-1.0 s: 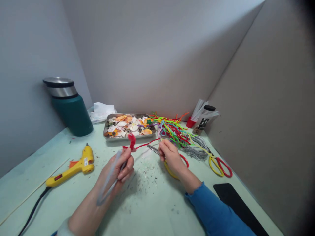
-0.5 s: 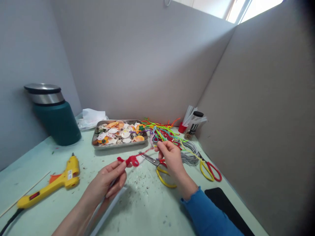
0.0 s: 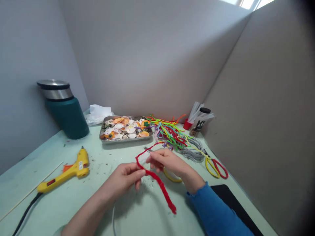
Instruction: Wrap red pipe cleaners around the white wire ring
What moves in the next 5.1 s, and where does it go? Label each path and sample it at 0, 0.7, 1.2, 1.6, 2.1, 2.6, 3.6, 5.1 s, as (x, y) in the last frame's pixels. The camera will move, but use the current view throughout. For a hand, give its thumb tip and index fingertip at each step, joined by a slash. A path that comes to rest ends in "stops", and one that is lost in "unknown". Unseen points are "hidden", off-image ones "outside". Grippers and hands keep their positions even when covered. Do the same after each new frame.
red pipe cleaner: (147, 172) (144, 170) (140, 167) (143, 167) (142, 166) (140, 164) (139, 160) (138, 168)
grayish-white curved wire ring: (114, 213) (124, 218) (123, 212) (123, 211) (123, 208) (123, 207) (123, 205) (125, 208)
left hand: (146, 171)/(142, 183) (144, 166)/(142, 176) (140, 161)/(138, 172) (144, 166)/(141, 168) (143, 164)/(140, 167) (141, 163)/(138, 166) (139, 163)/(139, 162) (141, 162)/(141, 163)
right hand: (150, 153)/(147, 160) (146, 161)/(148, 168) (143, 167)/(144, 168) (146, 171)/(148, 172) (144, 170)/(147, 171) (142, 166)/(142, 167) (143, 165)/(142, 166) (145, 155)/(142, 159)

